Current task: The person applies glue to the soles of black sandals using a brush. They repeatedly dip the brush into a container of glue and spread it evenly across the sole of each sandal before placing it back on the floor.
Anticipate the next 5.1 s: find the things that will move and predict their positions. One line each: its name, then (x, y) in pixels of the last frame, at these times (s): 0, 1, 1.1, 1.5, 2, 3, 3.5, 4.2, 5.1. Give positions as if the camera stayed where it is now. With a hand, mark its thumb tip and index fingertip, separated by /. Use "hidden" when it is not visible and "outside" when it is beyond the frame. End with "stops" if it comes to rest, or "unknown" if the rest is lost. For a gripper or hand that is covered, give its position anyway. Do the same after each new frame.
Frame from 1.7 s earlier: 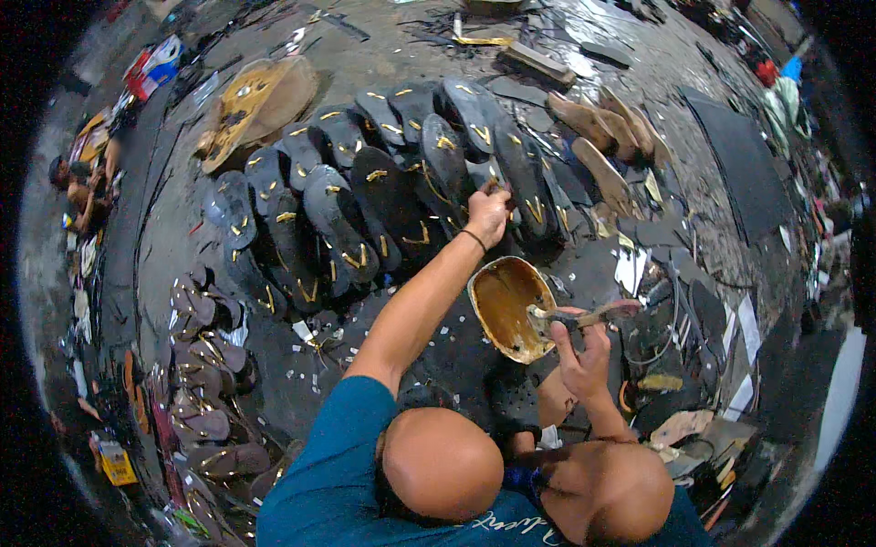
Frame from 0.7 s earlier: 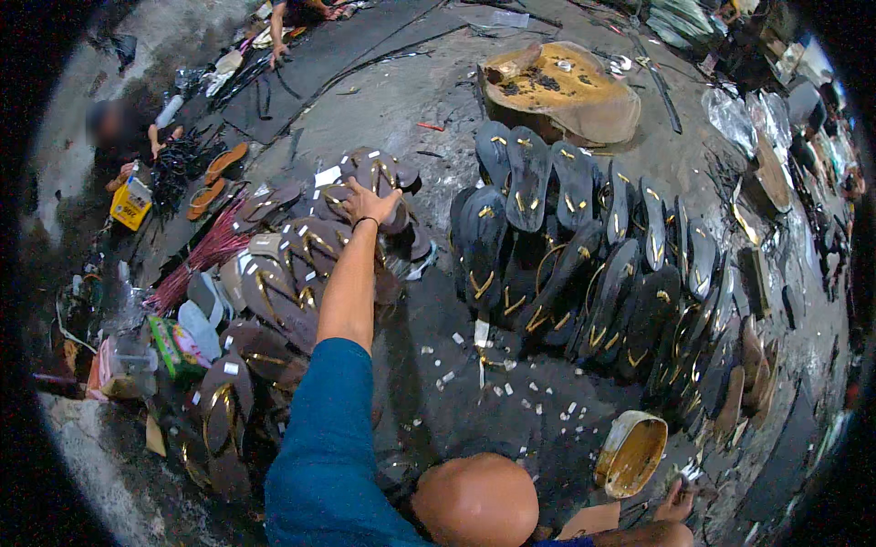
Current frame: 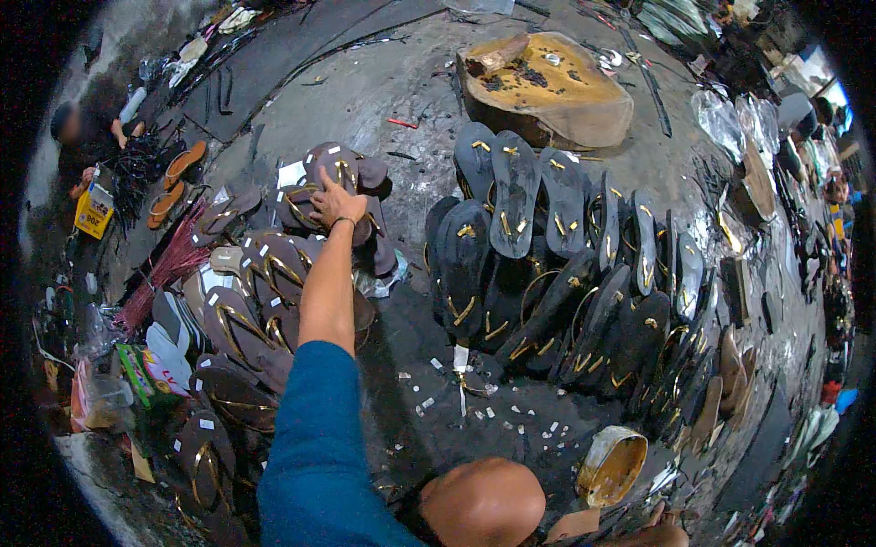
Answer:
glue brush: hidden (665, 494) (664, 494) (658, 492) (651, 490) (606, 511) (609, 482) (661, 435) (608, 519)
gold-strapped sandal with black sole: (367, 172) (367, 172) (367, 172) (383, 162) (432, 310) (550, 470) (590, 485) (597, 503) (511, 475)
gold-strapped sandal with black sole: hidden (345, 222) (345, 222) (362, 205) (397, 356) (473, 523) stops
left hand: (361, 199)/(320, 168) (379, 253)/(394, 221) (379, 242)/(398, 212) (368, 218)/(376, 189) (352, 349)/(389, 316) (507, 461)/(525, 443) (558, 407)/(580, 415) (549, 435)/(585, 427) (444, 423)/(469, 428)
right hand: (659, 492)/(660, 490) (660, 483)/(664, 479) (660, 491)/(663, 487) (656, 495)/(659, 493) (637, 484)/(641, 478) (595, 517)/(606, 512) (601, 480)/(615, 474) (652, 441)/(661, 428) (601, 518)/(613, 506)

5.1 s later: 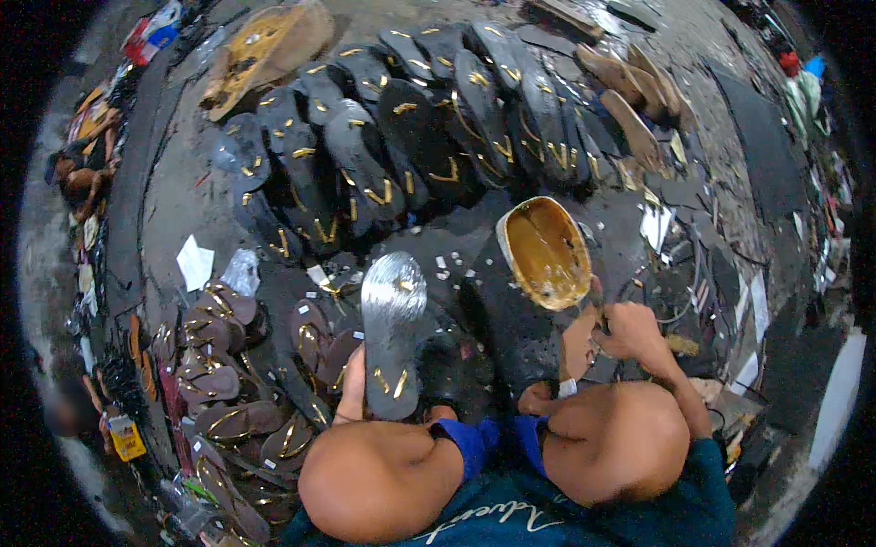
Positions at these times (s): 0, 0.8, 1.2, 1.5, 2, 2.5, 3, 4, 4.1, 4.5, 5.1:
glue brush: (600, 309) (457, 263) (425, 319) (432, 356) (465, 307) (547, 259) (557, 226) (586, 250) (573, 243) (440, 307) (467, 155)
gold-strapped sandal with black sole: (393, 335) (369, 218) (401, 223) (398, 211) (251, 253) (225, 196) stops
gold-strapped sandal with black sole: (338, 358) (338, 358) (338, 358) (338, 358) (338, 358) (338, 358) (352, 367) (419, 286) (422, 285) (415, 280) (412, 292)
left hand: (333, 335)/(365, 324) (343, 233)/(372, 217) (354, 250)/(390, 230) (352, 226)/(392, 213) (246, 272)/(256, 252) (230, 211)/(238, 203) (351, 382)/(341, 381) (450, 322)/(460, 279) (463, 305)/(468, 266) (389, 243)/(410, 226) (361, 264)/(399, 242)
right hand: (588, 314)/(593, 292) (438, 304)/(420, 278) (421, 300)/(386, 276) (422, 337)/(389, 323) (455, 331)/(440, 317) (530, 278)/(533, 265) (555, 233)/(564, 223) (563, 268)/(558, 251) (546, 260)/(542, 243) (448, 280)/(424, 266) (446, 197)/(442, 175)

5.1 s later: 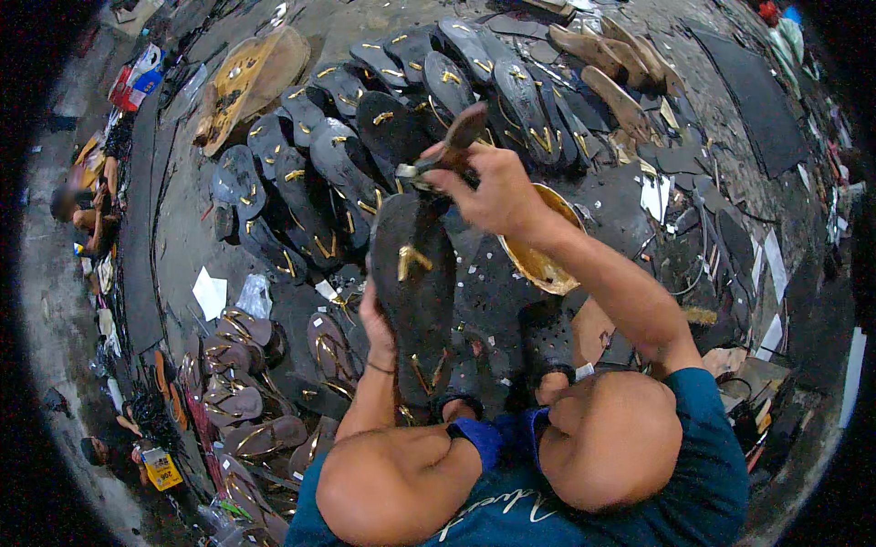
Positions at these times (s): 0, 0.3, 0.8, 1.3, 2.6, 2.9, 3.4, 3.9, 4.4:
glue brush: (445, 153) (457, 163) (560, 223) (557, 228) (429, 378) (461, 362) (452, 336) (562, 243) (603, 232)
gold-strapped sandal with black sole: (413, 294) (391, 290) (399, 345) (375, 277) (385, 220) (350, 222) (276, 251) (248, 273) (248, 273)
gold-strapped sandal with black sole: (330, 351) (330, 351) (330, 351) (330, 351) (330, 351) (330, 351) (330, 351) (330, 351) (373, 322)
left hand: (361, 273)/(396, 247) (338, 276)/(367, 250) (345, 362)/(367, 343) (351, 285)/(382, 275) (354, 228)/(392, 216) (329, 230)/(362, 209) (264, 277)/(270, 257) (268, 304)/(267, 301) (381, 348)/(374, 328)
right hand: (430, 197)/(423, 177) (436, 198)/(427, 182) (559, 225)/(563, 217) (526, 266)/(523, 243) (415, 337)/(374, 330) (434, 335)/(404, 325) (455, 341)/(437, 335) (535, 265)/(534, 252) (586, 254)/(598, 244)

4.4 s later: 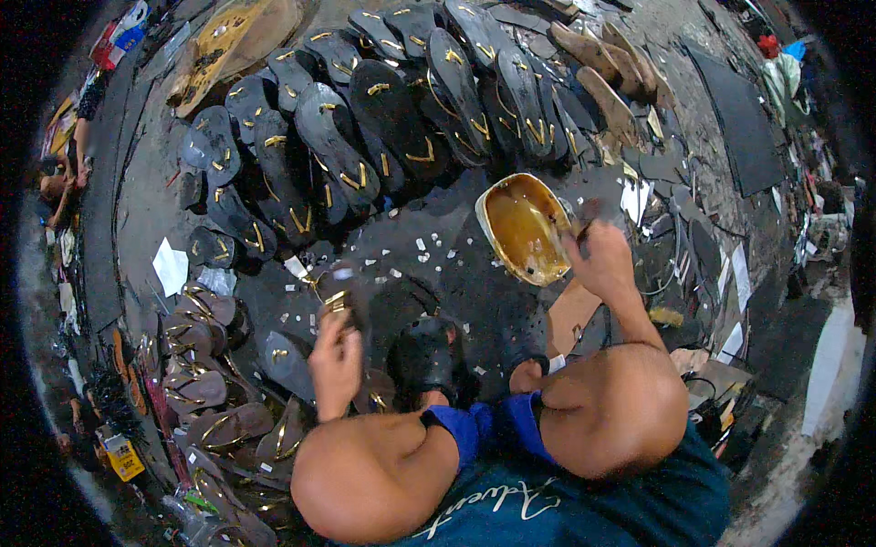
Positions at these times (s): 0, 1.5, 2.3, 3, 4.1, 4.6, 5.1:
glue brush: (582, 226) (444, 156) (586, 204) (430, 296) (422, 365) (443, 368) (470, 267)
gold-strapped sandal with black sole: (339, 308) (382, 298) (363, 336) (339, 204) (364, 197) (313, 215) (236, 240)
left hand: (347, 336)/(340, 314) (333, 260)/(378, 234) (306, 357)/(331, 339) (311, 234)/(355, 213) (324, 218)/(367, 201) (286, 231)/(316, 204) (236, 262)/(234, 245)
right hand: (563, 245)/(575, 236) (419, 186)/(417, 161) (557, 230)/(565, 216) (416, 286)/(382, 266) (413, 356)/(378, 351) (410, 346)/(381, 335) (459, 293)/(456, 280)

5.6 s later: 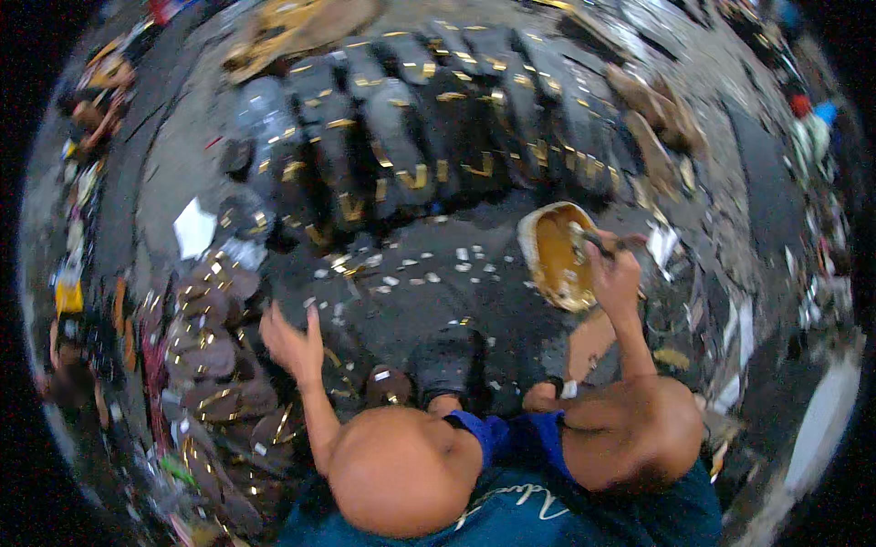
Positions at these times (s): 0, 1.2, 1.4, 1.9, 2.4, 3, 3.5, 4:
glue brush: (602, 242) (583, 230) (487, 297) (494, 255) (484, 288) (609, 306) (504, 191) (481, 374)
gold-strapped sandal with black sole: (285, 369) (459, 267) (456, 269) (463, 296) (404, 254) (403, 331) (450, 231) (390, 190)
left hand: (315, 308)/(280, 296) (440, 220)/(463, 214) (423, 221)/(453, 210) (403, 244)/(441, 225) (362, 228)/(394, 205) (364, 332)/(394, 327) (407, 221)/(448, 212) (359, 198)/(401, 182)
right hand: (597, 247)/(600, 237) (546, 247)/(547, 220) (493, 270)/(474, 255) (481, 244)/(476, 223) (476, 303)/(472, 286) (605, 302)/(615, 291) (481, 246)/(474, 217) (480, 343)/(454, 319)

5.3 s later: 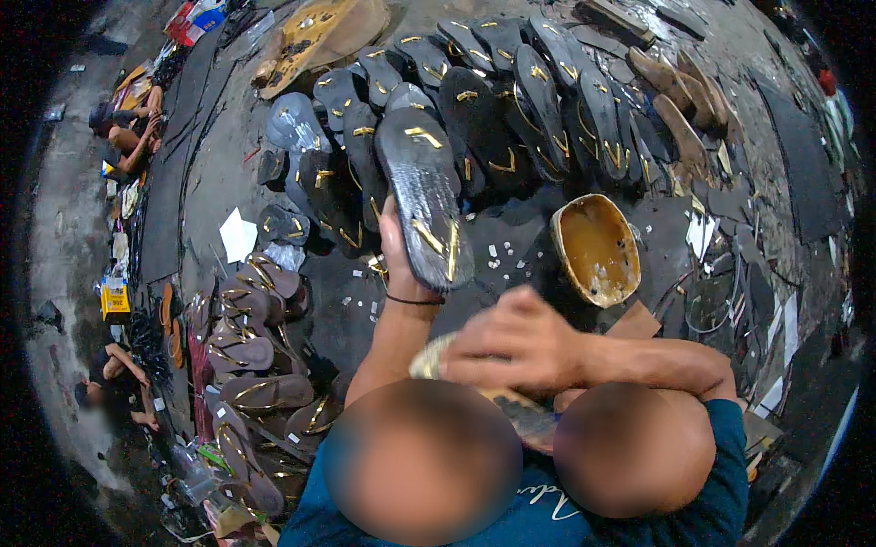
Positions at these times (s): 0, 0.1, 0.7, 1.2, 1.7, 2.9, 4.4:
glue brush: (486, 390) (475, 216) (504, 327) (560, 259) (571, 241) (546, 200) (618, 228)
gold-strapped sandal with black sole: (424, 196) (471, 212) (387, 186) (311, 104) (323, 102) stops
gold-strapped sandal with black sole: (278, 278) (278, 278) (278, 278) (278, 278) (278, 278) (467, 255) (451, 331)
left hand: (402, 185)/(440, 173) (437, 197)/(467, 185) (356, 190)/(378, 170) (289, 124)/(306, 117) (268, 271)/(275, 271) (429, 217)/(466, 203) (388, 315)/(414, 309)
right hand: (482, 335)/(460, 315) (476, 227)/(446, 202) (491, 339)/(474, 323) (539, 277)/(540, 267) (545, 256)/(548, 244) (513, 223)/(515, 194) (607, 236)/(612, 225)

